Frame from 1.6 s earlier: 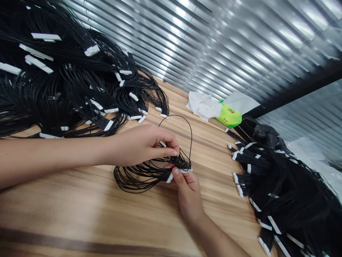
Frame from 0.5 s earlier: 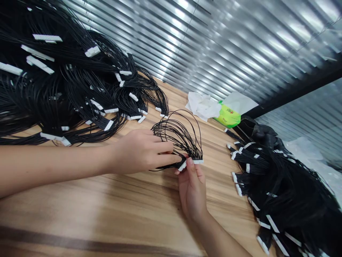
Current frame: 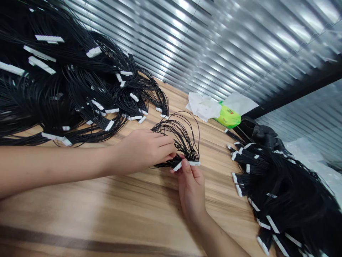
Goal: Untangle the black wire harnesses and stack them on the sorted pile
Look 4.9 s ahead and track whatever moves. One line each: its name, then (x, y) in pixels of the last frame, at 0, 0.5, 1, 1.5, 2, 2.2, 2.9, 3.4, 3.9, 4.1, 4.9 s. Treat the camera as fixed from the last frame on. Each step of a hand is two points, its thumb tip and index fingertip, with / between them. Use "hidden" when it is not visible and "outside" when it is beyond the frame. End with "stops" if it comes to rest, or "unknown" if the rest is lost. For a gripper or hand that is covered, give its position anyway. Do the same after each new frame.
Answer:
black wire harness with white connectors: (177, 138) (179, 138) (168, 142) (174, 150) (154, 164) (150, 168) (148, 172) (180, 138) (178, 139) stops
left hand: (173, 155)/(167, 154) (169, 151)/(168, 152) (174, 203)/(162, 187) (171, 142)/(178, 142) (174, 138)/(174, 135) (175, 140)/(173, 135) (173, 148)/(176, 153) (173, 156)/(177, 155) (170, 153)/(179, 155) (171, 154)/(177, 154) (175, 157)/(165, 154)
right hand: (184, 159)/(177, 155) (186, 158)/(179, 155) (186, 159)/(178, 156) (187, 159)/(179, 156) (176, 166)/(167, 163) (173, 169)/(163, 166) (174, 169)/(163, 168) (187, 158)/(184, 155) (185, 158)/(180, 156) (183, 158)/(176, 156) (182, 159)/(175, 156)

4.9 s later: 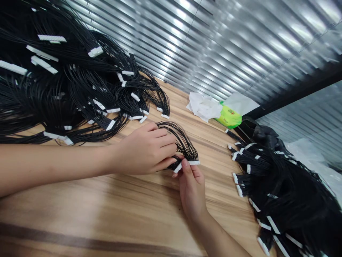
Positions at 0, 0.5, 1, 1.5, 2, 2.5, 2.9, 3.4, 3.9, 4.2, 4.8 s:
black wire harness with white connectors: (176, 139) (166, 141) (160, 161) (157, 166) (173, 143) (172, 140) (158, 149) (170, 141) (174, 132) (152, 40) (45, 37)
left hand: (176, 157)/(166, 154) (182, 193)/(168, 189) (164, 139)/(169, 139) (175, 157)/(174, 148) (174, 156)/(166, 152) (178, 162)/(166, 158) (157, 256)/(146, 246) (168, 190)/(168, 182) (174, 167)/(172, 163) (176, 169)/(177, 163) (171, 170)/(170, 164)
right hand: (183, 159)/(175, 155) (184, 160)/(176, 157) (179, 162)/(172, 160) (176, 164)/(167, 163) (183, 159)/(176, 156) (180, 161)/(172, 162) (180, 161)/(173, 158) (183, 158)/(177, 164) (189, 135)/(189, 142) (139, 11)/(142, 36) (112, 107)/(106, 100)

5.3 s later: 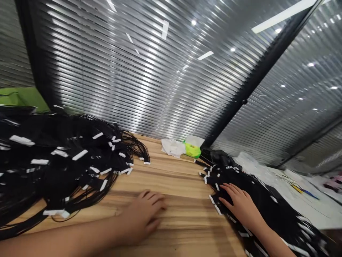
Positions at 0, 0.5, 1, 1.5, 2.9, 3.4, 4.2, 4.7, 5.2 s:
black wire harness with white connectors: hidden hidden (251, 199) (295, 178) (164, 183) (154, 184) (153, 177) (151, 178) (148, 180)
left hand: (158, 221)/(167, 211) (160, 217)/(168, 210) (160, 217)/(168, 210) (161, 216)/(169, 199) (165, 208)/(162, 198) (157, 212)/(170, 200) (152, 203)/(169, 188) (154, 205)/(171, 192) (156, 206)/(164, 195)
right hand: (222, 196)/(220, 187) (237, 203)/(228, 193) (256, 211)/(259, 213) (288, 184)/(304, 185) (164, 200)/(155, 208) (155, 205)/(148, 213) (159, 201)/(156, 193) (159, 200)/(158, 207) (158, 201)/(157, 204)

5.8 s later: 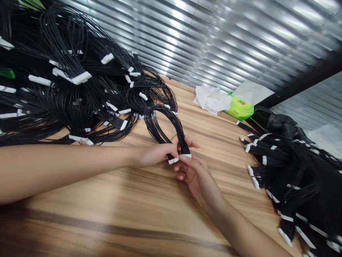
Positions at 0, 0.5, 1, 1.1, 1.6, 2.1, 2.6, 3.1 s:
black wire harness with white connectors: (167, 130) (166, 131) (167, 133) (168, 133) (165, 131) (190, 121) stops
left hand: (178, 157)/(192, 144) (177, 157)/(192, 149) (188, 151)/(196, 156) (191, 141)/(196, 160) (192, 143)/(193, 154) (186, 134)/(176, 145) (186, 142)/(183, 142) (186, 140)/(182, 140)
right hand: (180, 154)/(179, 155) (179, 158)/(175, 160) (175, 162)/(170, 169) (174, 161)/(170, 168) (182, 158)/(179, 166) (197, 148)/(192, 152) stops

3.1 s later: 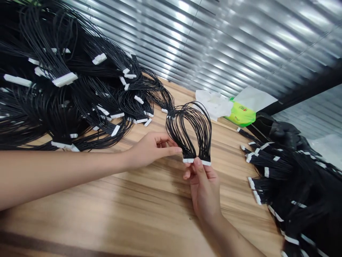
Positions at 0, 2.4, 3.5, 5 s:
black wire harness with white connectors: (190, 130) (171, 142) (174, 139) (160, 148)
left hand: (182, 150)/(179, 150) (179, 140)/(184, 144) (179, 153)/(186, 153) (183, 162)/(179, 166)
right hand: (196, 159)/(191, 162) (196, 170)/(192, 182) (189, 167)/(183, 174) (183, 173)/(177, 186)

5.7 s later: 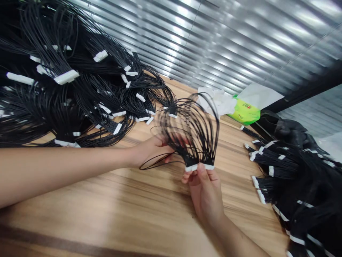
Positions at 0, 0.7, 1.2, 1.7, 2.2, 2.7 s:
black wire harness with white connectors: (190, 132) (203, 128) (200, 129) (194, 130) (196, 129) (201, 129)
left hand: (183, 146)/(190, 149) (182, 146)/(185, 147) (177, 146)/(191, 151) (182, 149)/(185, 152) (183, 149)/(184, 148) (186, 161)/(166, 155)
right hand: (199, 163)/(191, 168) (204, 157)/(200, 160) (204, 157)/(199, 160) (201, 157)/(196, 163) (203, 157)/(198, 162) (210, 154)/(206, 161)

